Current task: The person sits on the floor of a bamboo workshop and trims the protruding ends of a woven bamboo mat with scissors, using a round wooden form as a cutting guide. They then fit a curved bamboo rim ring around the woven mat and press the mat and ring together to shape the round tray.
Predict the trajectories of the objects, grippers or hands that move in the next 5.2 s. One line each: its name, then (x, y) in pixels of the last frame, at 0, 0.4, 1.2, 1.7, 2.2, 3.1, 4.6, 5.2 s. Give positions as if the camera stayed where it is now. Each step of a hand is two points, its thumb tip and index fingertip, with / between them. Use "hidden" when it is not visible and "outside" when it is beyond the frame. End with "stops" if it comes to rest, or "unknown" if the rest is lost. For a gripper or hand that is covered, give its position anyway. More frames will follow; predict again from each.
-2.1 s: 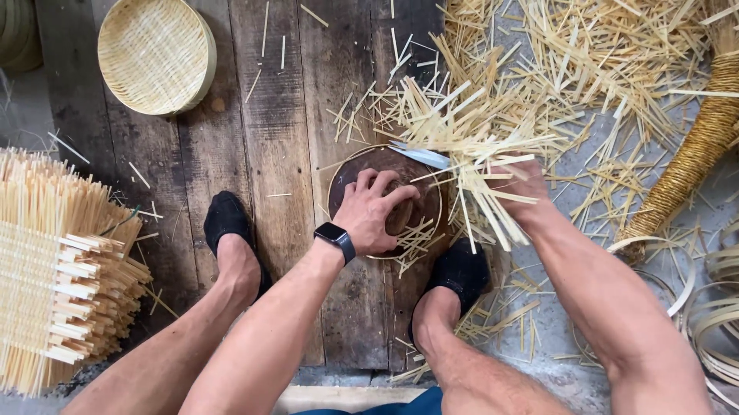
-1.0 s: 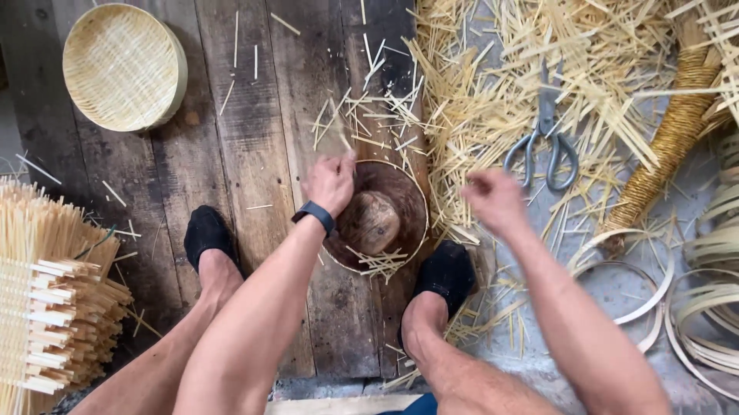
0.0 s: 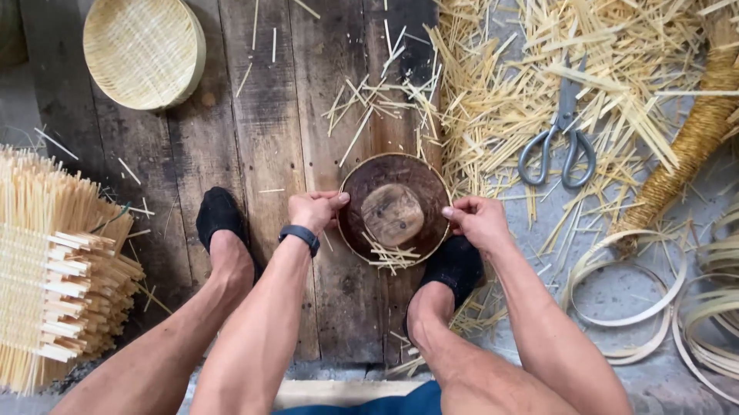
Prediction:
round wooden form with knob: (394, 211) (389, 191) (405, 198) (531, 200) (512, 204) (473, 188) (377, 154) (374, 154)
round woven bamboo tray: (394, 211) (390, 192) (397, 168) (352, 186) (271, 73) (154, 30) stops
left hand: (344, 198)/(341, 197) (357, 223)/(360, 219) (371, 182)/(374, 159) (366, 191)/(340, 155) (259, 151)/(269, 137) (196, 109)/(184, 84) (29, 201)/(38, 198) (77, 216)/(74, 209)
right hand: (445, 213)/(448, 212) (431, 217)/(428, 219) (403, 226)/(433, 180) (571, 226)/(546, 191) (542, 228)/(539, 181) (503, 203)/(501, 161) (423, 196)/(419, 202) (419, 197)/(410, 204)

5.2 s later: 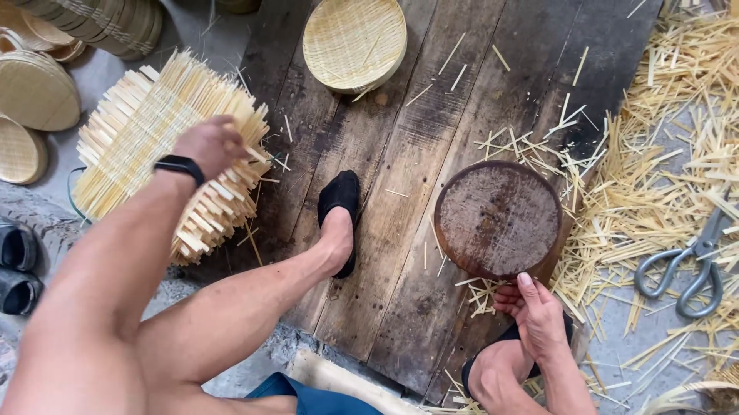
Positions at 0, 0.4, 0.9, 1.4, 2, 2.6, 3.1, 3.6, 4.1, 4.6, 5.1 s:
woven bamboo mat: (156, 138) (172, 164) (192, 147) (499, 189) (511, 225) (512, 224) (513, 219) (520, 210) (530, 232) stops
bamboo rim ring: outside outside outside outside outside outside outside outside outside (701, 264) (627, 247)
left hand: (246, 155)/(244, 147) (214, 137)/(214, 130) (334, 168)/(333, 164) (526, 274)/(531, 288) (460, 228)/(449, 199) (461, 233)/(448, 208) (477, 279)/(513, 239) (476, 281)/(512, 236) (608, 238)/(600, 228) (514, 143)/(508, 180) (493, 147)/(487, 177)
right hand: (525, 279)/(510, 280) (522, 274)/(507, 277) (526, 272)/(512, 271) (635, 260)/(580, 236) (569, 258)/(572, 238) (567, 251)/(578, 228) (600, 249)/(606, 234) outside outside/(714, 399) outside outside/(689, 235)

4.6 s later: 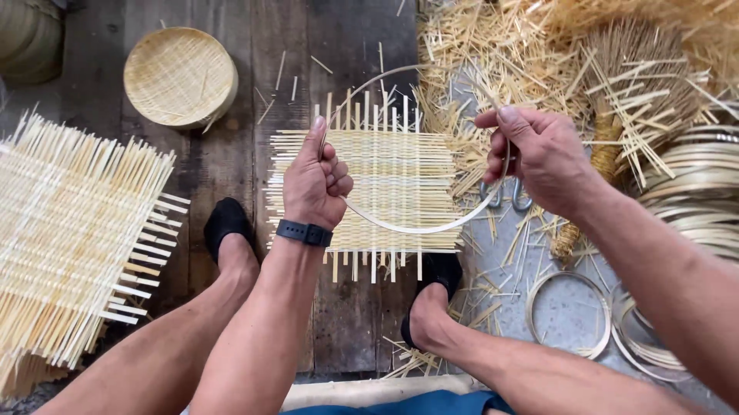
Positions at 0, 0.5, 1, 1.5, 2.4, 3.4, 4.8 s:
woven bamboo mat: (369, 190) (369, 190) (369, 190) (369, 190) (369, 190) (362, 176) (363, 198)
bamboo rim ring: (416, 149) (382, 160) (373, 173) (364, 198) (365, 202) (360, 188) (360, 186)
left hand: (317, 120)/(326, 152) (305, 129)/(311, 156) (304, 136)/(313, 155) (313, 198)/(310, 191) (319, 204)/(315, 198) (365, 154)/(365, 138) (358, 145)/(354, 156)
right hand: (511, 108)/(484, 124) (491, 126)/(458, 146) (458, 144)/(441, 164) (416, 193)/(420, 183) (419, 191)/(424, 189) (339, 257)/(348, 192) (387, 152)/(382, 157)

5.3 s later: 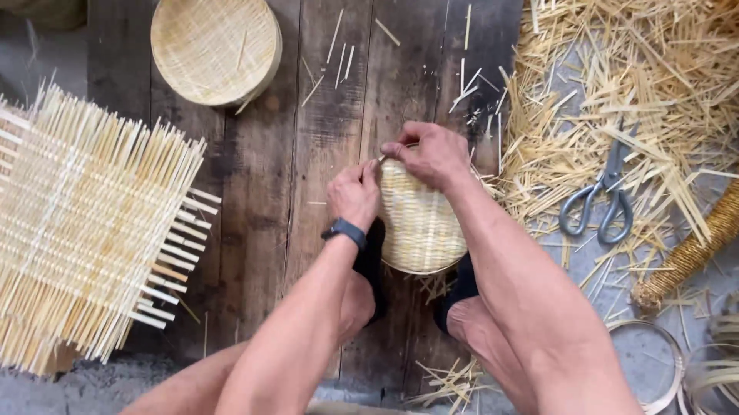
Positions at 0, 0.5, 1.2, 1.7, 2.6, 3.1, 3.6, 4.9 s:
large metal scissors: (606, 184) (601, 180) (594, 175) (581, 217) (504, 208) (586, 242) (582, 246) (514, 198)
round wooden form with knob: hidden hidden (435, 169) (426, 162) (439, 201) (447, 215) (444, 209) (450, 214)
woven bamboo mat: (421, 216) (417, 215) (434, 165) (427, 159) (438, 203) (445, 215) (442, 212) (446, 216)
left hand: (373, 161)/(370, 165) (415, 162)/(402, 138) (410, 241)/(431, 220) (442, 209)/(451, 150) (449, 225)/(442, 163) (450, 237)/(449, 173) (443, 234)/(459, 174) (445, 236)/(471, 182)
right hand: (382, 148)/(400, 150) (525, 156)/(516, 147) (564, 212)/(593, 205) (550, 247)/(556, 243) (497, 232)/(521, 216) (546, 254)/(548, 254) (538, 257)/(541, 276) (527, 211)/(537, 205)

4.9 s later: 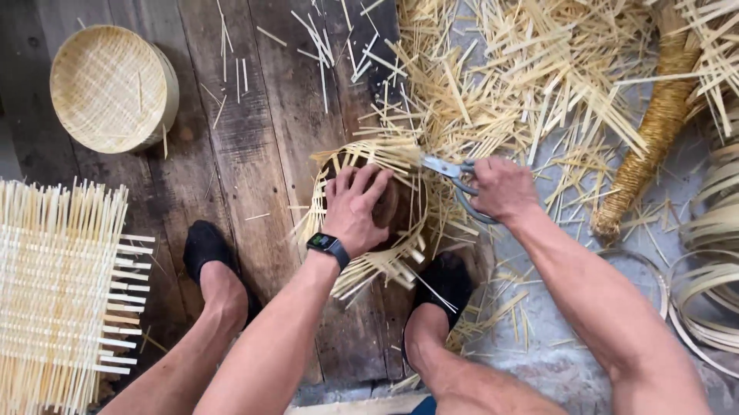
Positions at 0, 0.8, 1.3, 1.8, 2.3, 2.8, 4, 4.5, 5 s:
large metal scissors: (453, 172) (444, 170) (441, 169) (441, 169) (443, 178) (494, 182) (440, 207) (442, 185) (449, 176)
left hand: (384, 226)/(389, 168) (396, 225)/(369, 166) (394, 232)/(373, 171) (390, 231)/(372, 171) (381, 238)/(380, 179) (395, 186)/(363, 96) (401, 238)/(353, 193) (394, 239)/(364, 184) (392, 239)/(362, 176)
right hand: (475, 181)/(484, 173) (469, 185)/(476, 168) (466, 176)/(475, 169) (472, 169)/(476, 167) (460, 193)/(461, 179) (478, 208)/(484, 210) (452, 230)/(473, 212) (463, 200)/(478, 188) (470, 186)/(479, 175)

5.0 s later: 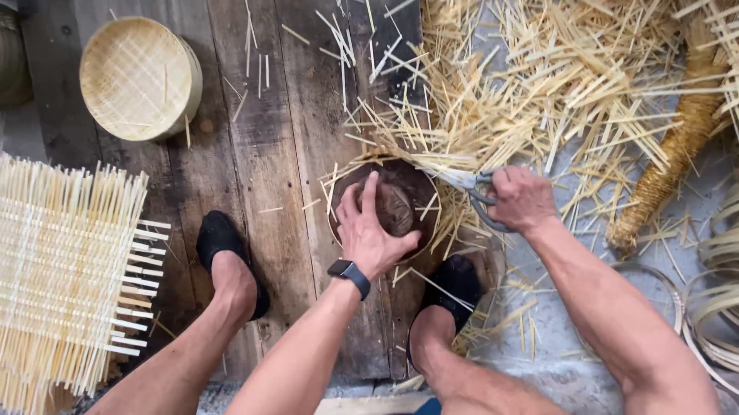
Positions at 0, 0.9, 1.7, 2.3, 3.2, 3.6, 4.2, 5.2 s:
large metal scissors: (468, 181) (449, 179) (555, 152) stops
round wooden form with knob: (385, 211) (382, 216) (392, 231) (392, 226) (384, 208) (395, 222) (521, 227) (567, 234)
woven bamboo mat: (385, 211) (382, 216) (392, 231) (392, 226) (384, 208) (379, 211) (355, 210) (142, 100)
bamboo rim ring: (385, 211) (382, 216) (392, 231) (392, 226) (384, 208) (383, 217) (355, 210) (142, 100)
left hand: (407, 241)/(380, 177) (385, 253)/(408, 200) (383, 164)/(375, 175) (340, 203)/(333, 208) (360, 246)/(365, 243) (360, 233)/(353, 203) (319, 173)/(311, 172) (189, 156)/(190, 138)
right hand: (488, 192)/(498, 181) (476, 194)/(485, 178) (438, 211)/(445, 200) (443, 231)/(446, 224) (428, 240)/(429, 244) (393, 255)/(432, 189) (552, 242)/(530, 199) (597, 242)/(603, 220)

